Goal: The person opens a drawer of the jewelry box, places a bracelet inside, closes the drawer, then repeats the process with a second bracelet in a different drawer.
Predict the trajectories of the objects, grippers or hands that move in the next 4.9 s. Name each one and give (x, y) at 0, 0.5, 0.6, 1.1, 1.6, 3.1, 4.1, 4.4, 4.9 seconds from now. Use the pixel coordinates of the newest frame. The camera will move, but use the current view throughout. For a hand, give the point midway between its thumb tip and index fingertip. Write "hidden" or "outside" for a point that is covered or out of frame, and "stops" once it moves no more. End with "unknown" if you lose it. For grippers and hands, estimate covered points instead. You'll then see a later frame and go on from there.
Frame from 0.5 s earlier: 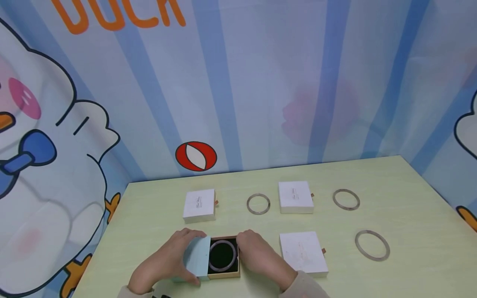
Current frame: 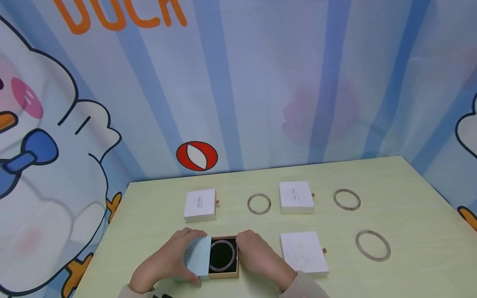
right hand: (240, 241) (239, 242) (238, 242) (237, 243) (235, 244) (231, 244) (227, 246) stops

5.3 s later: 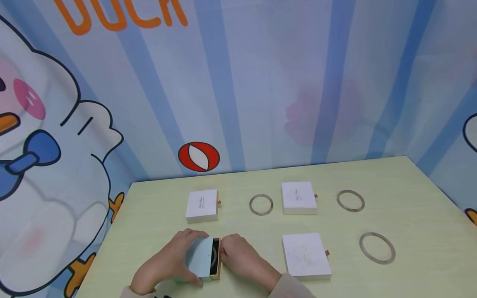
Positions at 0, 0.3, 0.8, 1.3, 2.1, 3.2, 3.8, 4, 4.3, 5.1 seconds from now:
right hand: (224, 249) (222, 249) (220, 249) (219, 249) (219, 250) (220, 229) (219, 219) (220, 216) (222, 210) (225, 200)

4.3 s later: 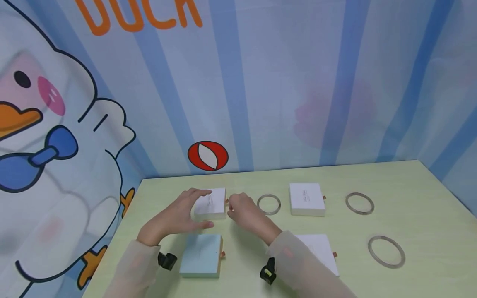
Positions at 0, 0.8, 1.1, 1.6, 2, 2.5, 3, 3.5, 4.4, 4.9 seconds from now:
left hand: (214, 203) (217, 195) (219, 195) (221, 196) stops
right hand: (229, 208) (232, 198) (232, 197) (229, 199) (229, 199) (230, 199) (231, 198) (231, 198) (234, 198) (235, 198)

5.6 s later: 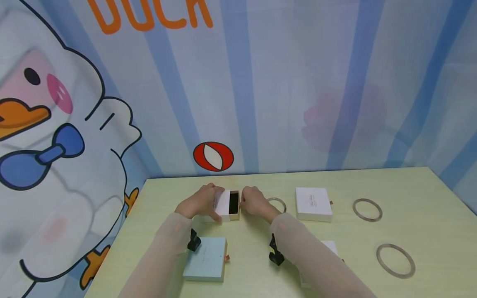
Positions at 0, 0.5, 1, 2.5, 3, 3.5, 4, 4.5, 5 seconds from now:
right hand: (243, 200) (245, 201) (247, 201) (250, 200) (252, 201) stops

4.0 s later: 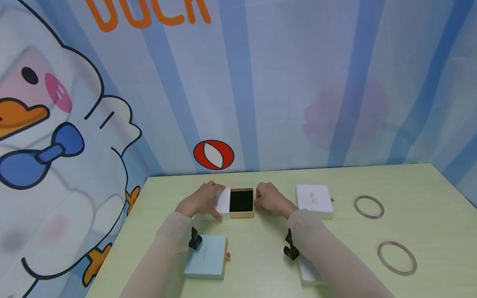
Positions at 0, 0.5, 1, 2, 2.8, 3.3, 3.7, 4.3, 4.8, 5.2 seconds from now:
right hand: (255, 199) (257, 199) (256, 198) (262, 194) (266, 201) stops

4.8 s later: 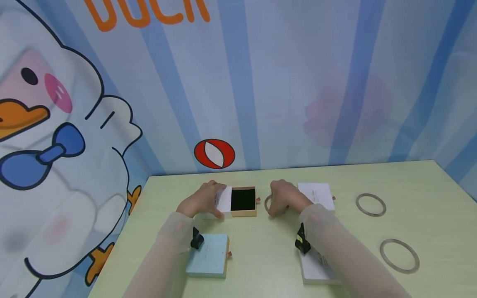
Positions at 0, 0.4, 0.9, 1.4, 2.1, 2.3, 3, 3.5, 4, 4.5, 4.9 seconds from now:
gray bangle bracelet: (277, 204) (276, 203) (275, 202) (275, 200) (269, 198) (268, 197) (260, 197) (257, 197) (252, 198) (248, 198) (246, 198)
right hand: (271, 202) (270, 201) (268, 199) (267, 197) (262, 195) (261, 195) (255, 198) (251, 199) (248, 198) (244, 199) (240, 198)

